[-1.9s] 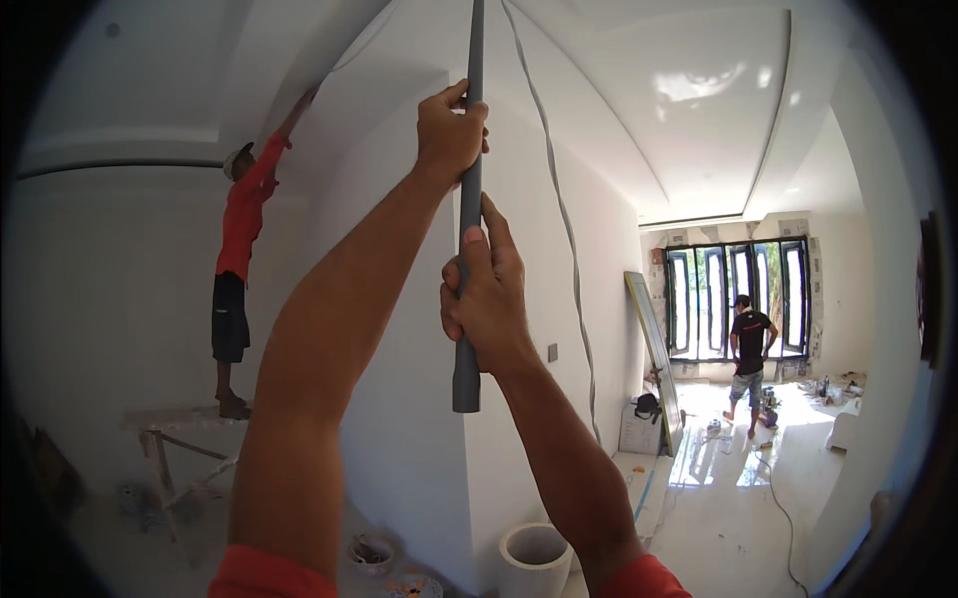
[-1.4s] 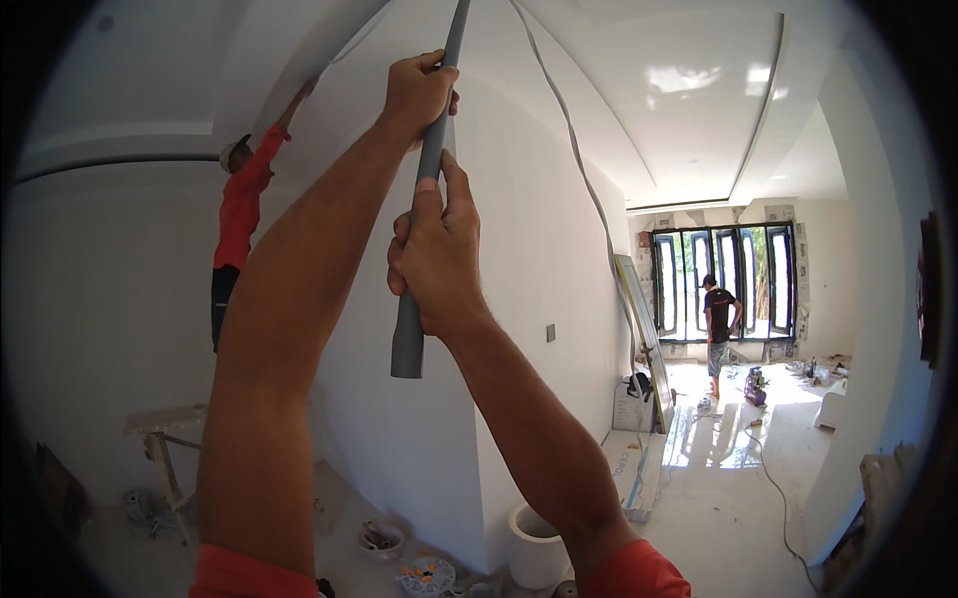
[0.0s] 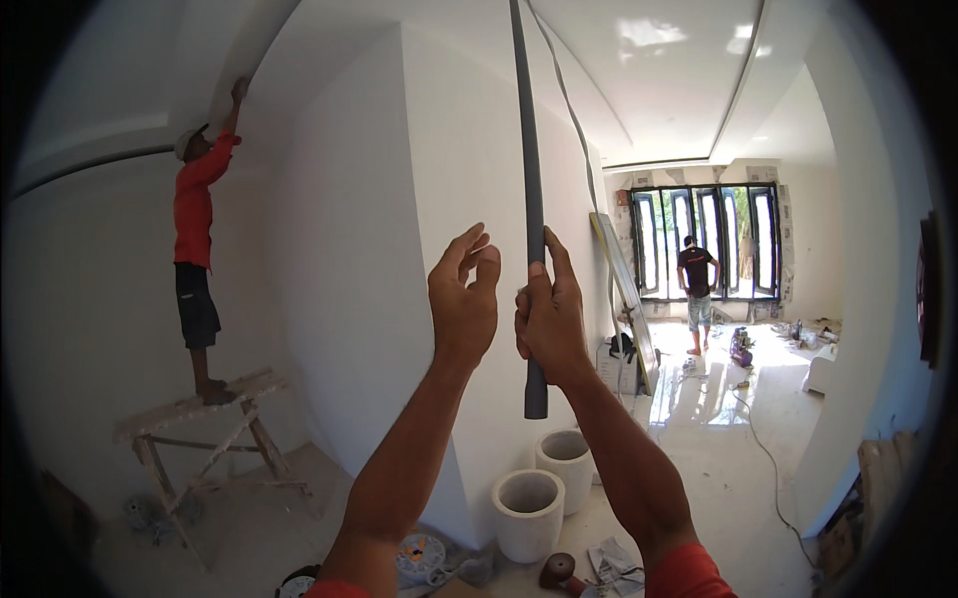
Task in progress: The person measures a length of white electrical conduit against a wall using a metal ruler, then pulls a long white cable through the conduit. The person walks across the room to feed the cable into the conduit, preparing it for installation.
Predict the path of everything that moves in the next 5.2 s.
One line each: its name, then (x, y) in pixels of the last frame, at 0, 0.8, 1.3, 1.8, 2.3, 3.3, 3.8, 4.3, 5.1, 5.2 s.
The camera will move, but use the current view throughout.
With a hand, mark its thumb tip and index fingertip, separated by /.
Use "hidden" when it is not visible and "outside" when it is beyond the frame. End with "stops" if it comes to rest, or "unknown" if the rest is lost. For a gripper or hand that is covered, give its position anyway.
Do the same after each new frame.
gray PVC pipe: (533, 194) (537, 220) (511, 261) (497, 290) (521, 268) (575, 246) (586, 238) (590, 238) stops
long white flat cable: (584, 149) (584, 149) (584, 149) (584, 149) (584, 149) (653, 202) (660, 199) (667, 208) stops
left hand: (491, 246)/(481, 229) (547, 313)/(544, 302) (521, 271)/(524, 270) (505, 255)/(510, 264) (529, 251)/(529, 268) (595, 241)/(589, 238) (605, 234)/(600, 234) stops
right hand: (538, 270)/(544, 239) (555, 340)/(553, 311) (532, 410)/(534, 383) (538, 457)/(549, 439) (608, 319)/(620, 307) (622, 329)/(621, 328) (622, 321)/(624, 317) (634, 309)/(628, 313) (627, 300)/(624, 303) (625, 303)/(626, 299)

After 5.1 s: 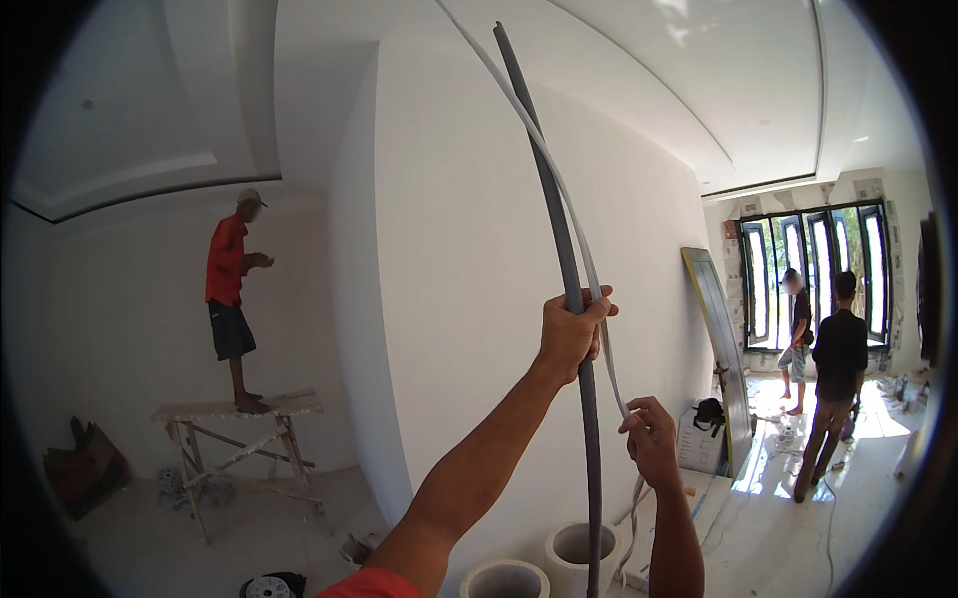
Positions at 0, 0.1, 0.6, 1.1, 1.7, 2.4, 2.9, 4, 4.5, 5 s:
gray PVC pipe: (573, 295) (576, 294) (580, 301) (588, 298) (602, 299) (611, 297) (609, 307) (517, 394) (582, 441) (629, 489)
long white flat cable: (585, 254) (589, 254) (593, 258) (608, 272) (620, 271) (637, 277) (647, 288) (716, 278) (761, 342) (778, 351)
left hand: (604, 301)/(606, 294) (606, 300)/(606, 293) (611, 297)/(614, 292) (629, 300)/(624, 308) (637, 302)/(635, 313) (652, 295)/(636, 314) (651, 299)/(633, 315) (535, 465)/(533, 450) (553, 547)/(556, 562) (570, 592)/(572, 597)
right hand: (628, 413)/(625, 415) (627, 415)/(631, 409) (647, 401)/(634, 416) (656, 401)/(651, 400) (665, 392)/(647, 407) (671, 385)/(676, 375) (678, 383)/(673, 384) (740, 352)/(727, 374) (763, 354)/(751, 381) (770, 342)/(771, 384)

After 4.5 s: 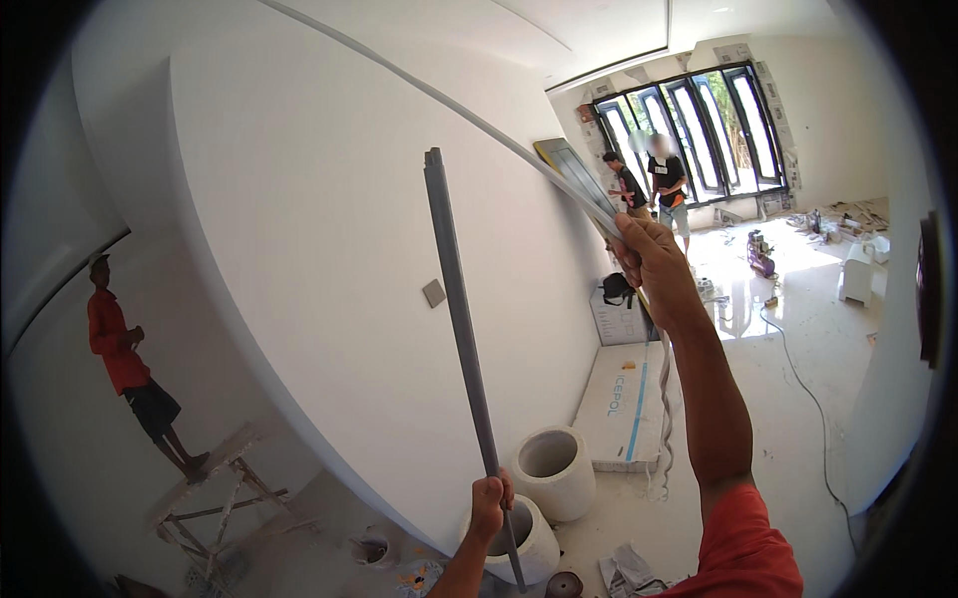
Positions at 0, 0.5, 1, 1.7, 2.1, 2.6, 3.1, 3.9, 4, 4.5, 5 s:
gray PVC pipe: (470, 366) (545, 394) (571, 375) (574, 369) (569, 382) (585, 355) (585, 358) (575, 348) (580, 342) (570, 330) (427, 320)
long white flat cable: (584, 202) (599, 202) (612, 206) (644, 201) (656, 196) (654, 176) (667, 228) (726, 343) (740, 318) (603, 574) (488, 220)
left hand: (492, 483)/(509, 493) (539, 518)/(547, 519) (555, 505)/(556, 511) (555, 495)/(555, 497) (568, 494)/(568, 492) (591, 482)/(584, 491) (607, 460)/(600, 472) (621, 431)/(613, 450) (623, 432)/(613, 451) (597, 438)/(591, 454) (467, 409)/(489, 399)
right hand: (622, 215)/(619, 249) (625, 200)/(643, 246) (619, 198)/(654, 231) (636, 192)/(683, 216) (643, 169)/(658, 218) (665, 172)/(651, 184) (694, 318)/(712, 298) (761, 464)/(757, 464) (789, 450)/(786, 455) (712, 440)/(712, 444) (735, 504)/(741, 500)

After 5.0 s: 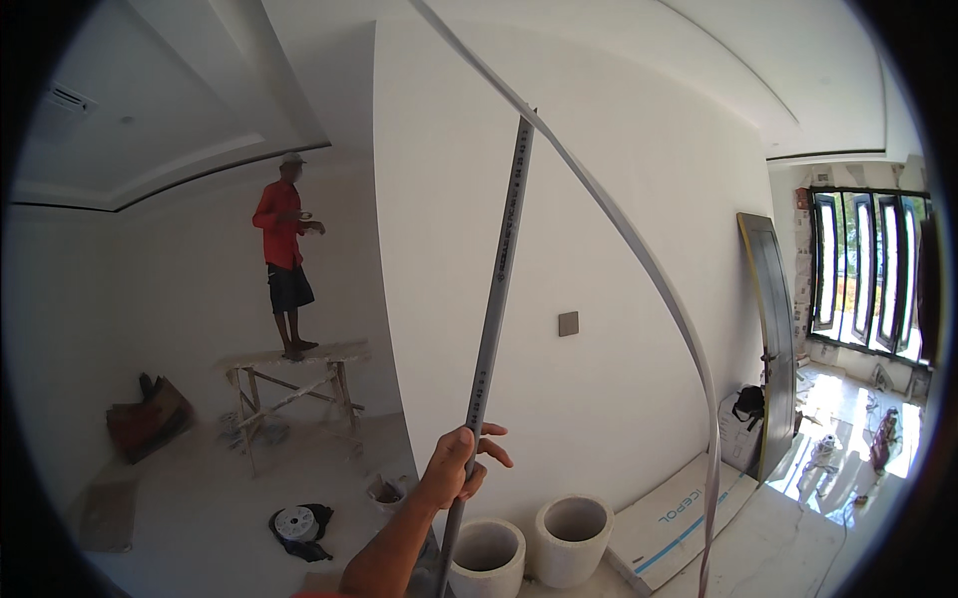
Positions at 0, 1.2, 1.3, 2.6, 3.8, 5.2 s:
gray PVC pipe: (488, 344) (512, 358) (529, 330) (457, 328) (427, 281) (418, 289)
long white flat cable: (659, 277) (503, 345) (522, 345) (675, 201) (733, 133) (702, 151)
left hand: (463, 428)/(503, 435) (552, 443)/(577, 468) (563, 438)/(585, 463) (465, 385)/(487, 386) (426, 290)/(446, 307) (417, 298)/(437, 316)
right hand: outside (669, 544)/(673, 541) (680, 519)/(680, 516) (693, 205)/(683, 226) (729, 133)/(738, 148) (692, 149)/(702, 147)

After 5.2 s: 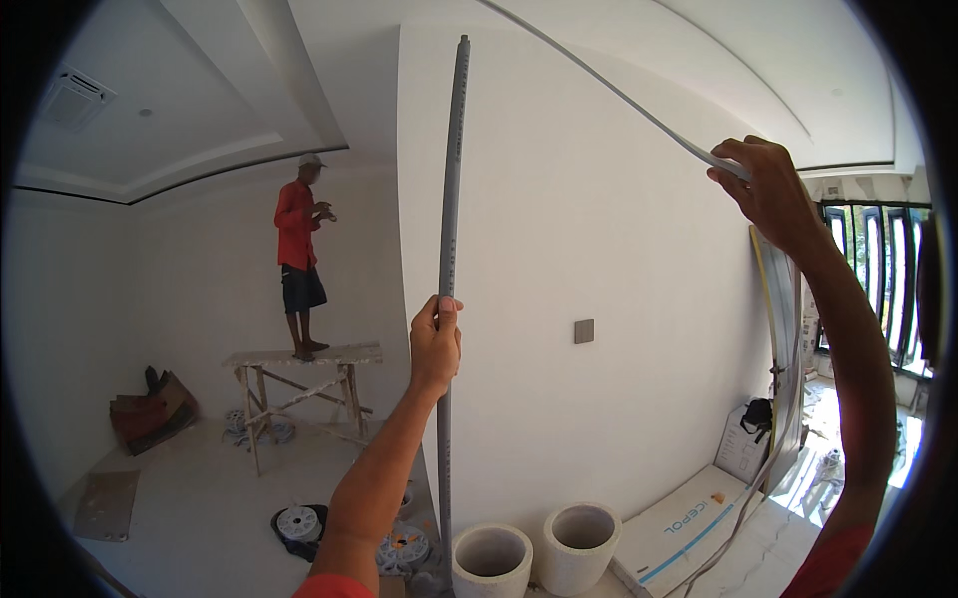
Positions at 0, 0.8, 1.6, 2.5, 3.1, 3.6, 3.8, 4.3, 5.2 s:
gray PVC pipe: (448, 287) (490, 262) (494, 248) (500, 226) (479, 232) (539, 268) (564, 278) (597, 272) (599, 268)
long white flat cable: (726, 164) (759, 138) (778, 121) (751, 138) (700, 182) (754, 152) (772, 188) (792, 205) (784, 159)
left hand: (448, 296)/(465, 315) (485, 290)/(498, 312) (490, 292)/(497, 321) (494, 252)/(499, 285) (475, 248)/(488, 280) (518, 351)/(518, 374) (536, 367)/(533, 390) (554, 382)/(550, 401) (554, 374)/(546, 388)
right hand: (717, 163)/(726, 161) (754, 116)/(765, 157) (768, 100)/(790, 141) (728, 114)/(760, 150) (682, 132)/(684, 186) (733, 100)/(709, 102) (724, 91)/(713, 86) (722, 54)/(716, 59) (694, 47)/(696, 51)

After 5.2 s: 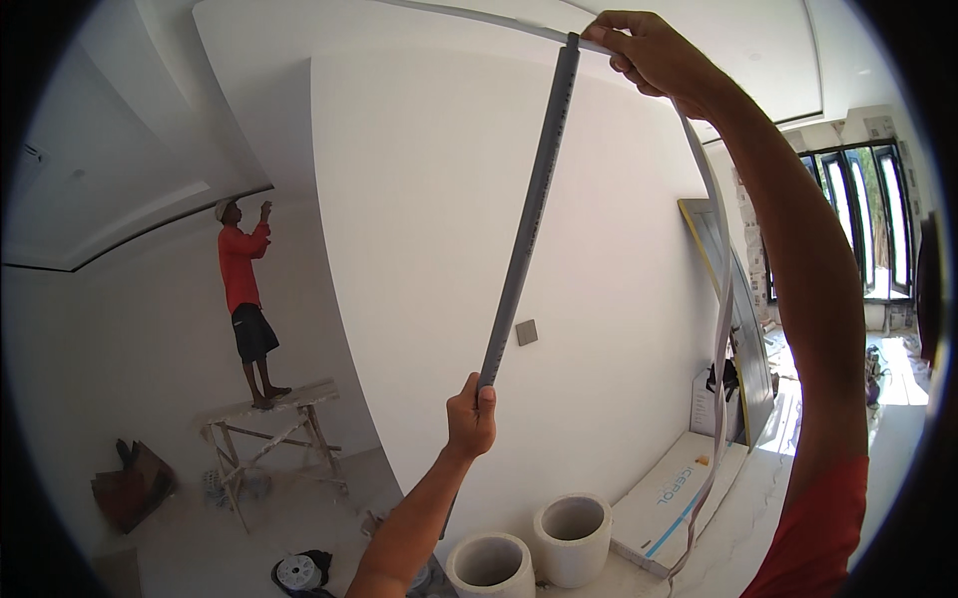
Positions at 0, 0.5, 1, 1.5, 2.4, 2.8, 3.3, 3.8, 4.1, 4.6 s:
gray PVC pipe: (516, 277) (506, 276) (511, 275) (505, 279) (596, 294) (642, 249) (635, 263) (638, 263) (634, 253) (620, 238)
long white flat cable: (692, 138) (718, 152) (725, 170) (741, 189) (707, 154) (731, 186) (732, 253) (718, 266) (692, 274) (649, 294)
left hand: (491, 387)/(487, 401) (486, 388)/(484, 403) (488, 395)/(491, 410) (483, 394)/(487, 412) (592, 337)/(587, 370) (646, 253)/(642, 288) (647, 188)/(648, 222) (645, 176)/(648, 204) (640, 168)/(642, 196) (624, 145)/(628, 169)
right hand: (585, 42)/(589, 45) (581, 41)/(584, 41) (576, 24)/(583, 40) (577, 18)/(592, 33) (700, 173)/(713, 129) (743, 391)/(746, 381) (737, 525)/(737, 528) (734, 532)/(737, 528) (720, 529)/(713, 533) (743, 519)/(736, 526)

